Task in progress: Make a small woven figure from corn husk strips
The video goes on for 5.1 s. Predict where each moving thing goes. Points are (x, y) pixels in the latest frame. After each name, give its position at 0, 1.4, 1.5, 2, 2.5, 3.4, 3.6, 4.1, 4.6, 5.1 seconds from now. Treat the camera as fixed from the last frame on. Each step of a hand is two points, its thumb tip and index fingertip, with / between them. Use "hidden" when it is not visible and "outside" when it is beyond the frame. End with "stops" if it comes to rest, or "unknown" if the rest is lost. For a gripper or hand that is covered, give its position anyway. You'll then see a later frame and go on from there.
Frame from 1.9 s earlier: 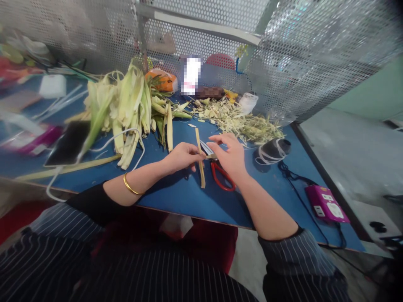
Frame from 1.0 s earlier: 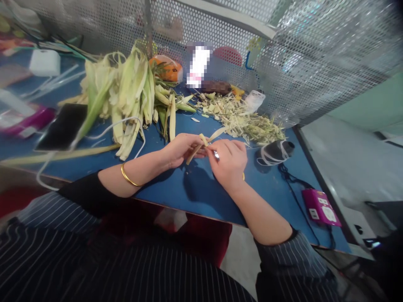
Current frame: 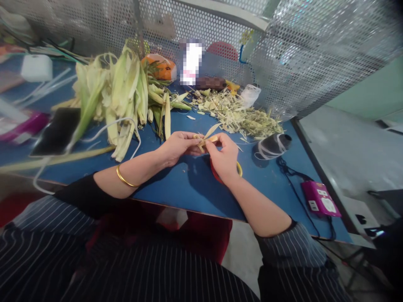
woven corn husk strip figure: (203, 141) (205, 141) (204, 142) (200, 139) (202, 141) (203, 146) (202, 147) (202, 146) (204, 154) (207, 156)
left hand: (202, 142)/(207, 140) (207, 148)/(207, 145) (207, 149)/(207, 143) (203, 140)/(203, 138) (203, 143)/(198, 138) (201, 147)/(199, 144) (199, 148)/(200, 146) (199, 148)/(200, 145) (203, 157)/(201, 152) (213, 158)/(206, 162)
right hand: (210, 142)/(211, 145) (208, 141)/(211, 147) (207, 140)/(211, 147) (207, 141)/(204, 139) (209, 139)/(208, 141) (206, 144)/(209, 145) (207, 146)/(204, 139) (204, 147)/(205, 141) (210, 139)/(207, 143) (207, 139)/(203, 144)

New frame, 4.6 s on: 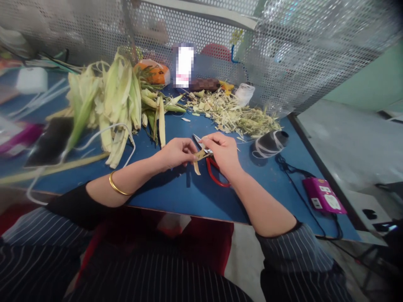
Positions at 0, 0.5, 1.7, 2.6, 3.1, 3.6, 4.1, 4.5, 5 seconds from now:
woven corn husk strip figure: (199, 156) (202, 158) (189, 133) (186, 130) (191, 138) (195, 149) (197, 151) (199, 157) (200, 155)
left hand: (198, 159)/(195, 155) (207, 159)/(201, 164) (199, 135)/(199, 136) (192, 131)/(195, 132) (197, 138)/(196, 143) (201, 142)/(200, 153) (200, 151)/(200, 158) (203, 157)/(191, 167) (205, 156)/(204, 166)
right hand: (203, 141)/(201, 145) (201, 141)/(198, 146) (188, 146)/(187, 149) (186, 154)/(188, 161) (194, 148)/(199, 159) (200, 140)/(202, 146) (204, 139)/(206, 141) (197, 144)/(201, 151) (202, 139)/(203, 146)

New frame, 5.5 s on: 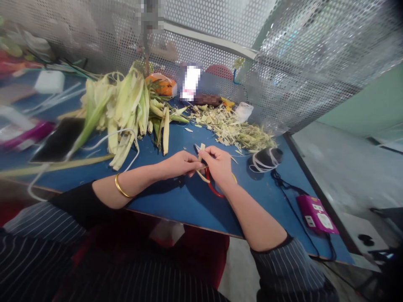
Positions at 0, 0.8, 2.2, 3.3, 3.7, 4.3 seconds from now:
woven corn husk strip figure: (201, 161) (196, 145) (195, 145) (203, 159) (201, 160) (195, 151)
left hand: (205, 165)/(198, 175) (200, 149)/(201, 144) (196, 140)/(200, 149) (207, 164)/(200, 171) (205, 154)/(200, 170) (198, 149)/(199, 154)
right hand: (203, 149)/(203, 157) (196, 159)/(198, 167) (201, 153)/(202, 158) (207, 148)/(208, 153) (207, 147)/(208, 152) (201, 148)/(201, 155)

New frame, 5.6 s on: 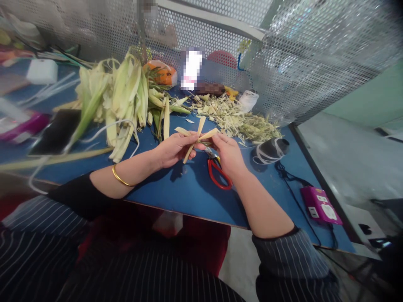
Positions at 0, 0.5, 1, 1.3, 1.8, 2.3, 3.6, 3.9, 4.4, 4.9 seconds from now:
woven corn husk strip figure: (198, 139) (198, 139) (197, 139) (198, 143) (198, 139) (198, 140) (199, 154) (198, 159) (196, 141) (198, 139)
left hand: (200, 137)/(204, 138) (200, 139)/(199, 138) (198, 138)/(199, 136) (200, 144)/(200, 142) (198, 133)/(204, 140) (202, 141)/(200, 143) (205, 157)/(200, 166) (199, 158)/(195, 169) (198, 145)/(202, 145) (203, 144)/(206, 145)
right hand: (212, 134)/(203, 137) (202, 144)/(201, 149) (202, 143)/(198, 142) (199, 145)/(197, 148) (207, 139)/(205, 138) (207, 142)/(207, 145) (206, 141)/(204, 139) (205, 144)/(205, 148) (202, 148)/(199, 150) (195, 155)/(188, 156)

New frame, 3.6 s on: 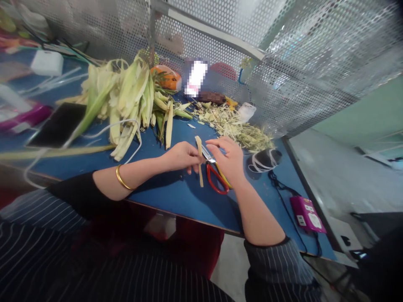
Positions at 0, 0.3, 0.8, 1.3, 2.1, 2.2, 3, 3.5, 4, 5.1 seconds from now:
woven corn husk strip figure: (200, 158) (200, 162) (199, 146) (200, 143) (202, 148) (201, 146) (200, 146) (202, 149) (201, 144) (202, 154)
left hand: (206, 161)/(201, 169) (200, 162)/(195, 172) (201, 149)/(204, 150) (205, 149)/(208, 150) (206, 150)/(208, 147) (205, 149)/(206, 144) (202, 152)/(202, 148) (206, 154)/(205, 149) (203, 147)/(201, 145) (201, 155)/(198, 148)
right hand: (209, 146)/(206, 144) (207, 149)/(207, 153) (204, 152)/(201, 154) (197, 158)/(190, 159) (205, 149)/(206, 153) (203, 149)/(206, 153) (205, 150)/(202, 151) (206, 148)/(207, 153) (208, 146)/(209, 146) (203, 151)/(207, 148)

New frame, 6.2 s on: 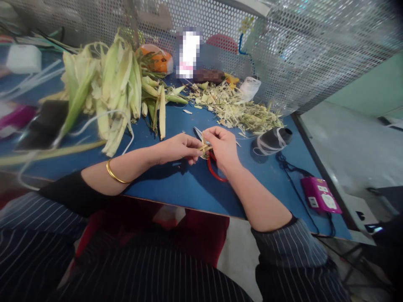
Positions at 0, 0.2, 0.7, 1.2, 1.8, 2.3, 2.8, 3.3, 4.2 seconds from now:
woven corn husk strip figure: (204, 150) (204, 150) (204, 150) (200, 143) (199, 140) (195, 126) (194, 127) (195, 131) (192, 135)
left hand: (204, 157)/(202, 159) (208, 151)/(201, 157) (205, 153)/(202, 158) (205, 145)/(195, 153) (205, 144)/(199, 149) (200, 133)/(202, 133) (198, 130)/(198, 128) (197, 133)/(200, 127) (197, 135)/(198, 134)
right hand: (205, 133)/(205, 137) (202, 134)/(203, 138) (202, 131)/(203, 137) (205, 132)/(208, 139) (209, 128)/(210, 136) (194, 138)/(194, 145) (193, 147)/(193, 154) (197, 132)/(197, 139) (203, 132)/(204, 135)

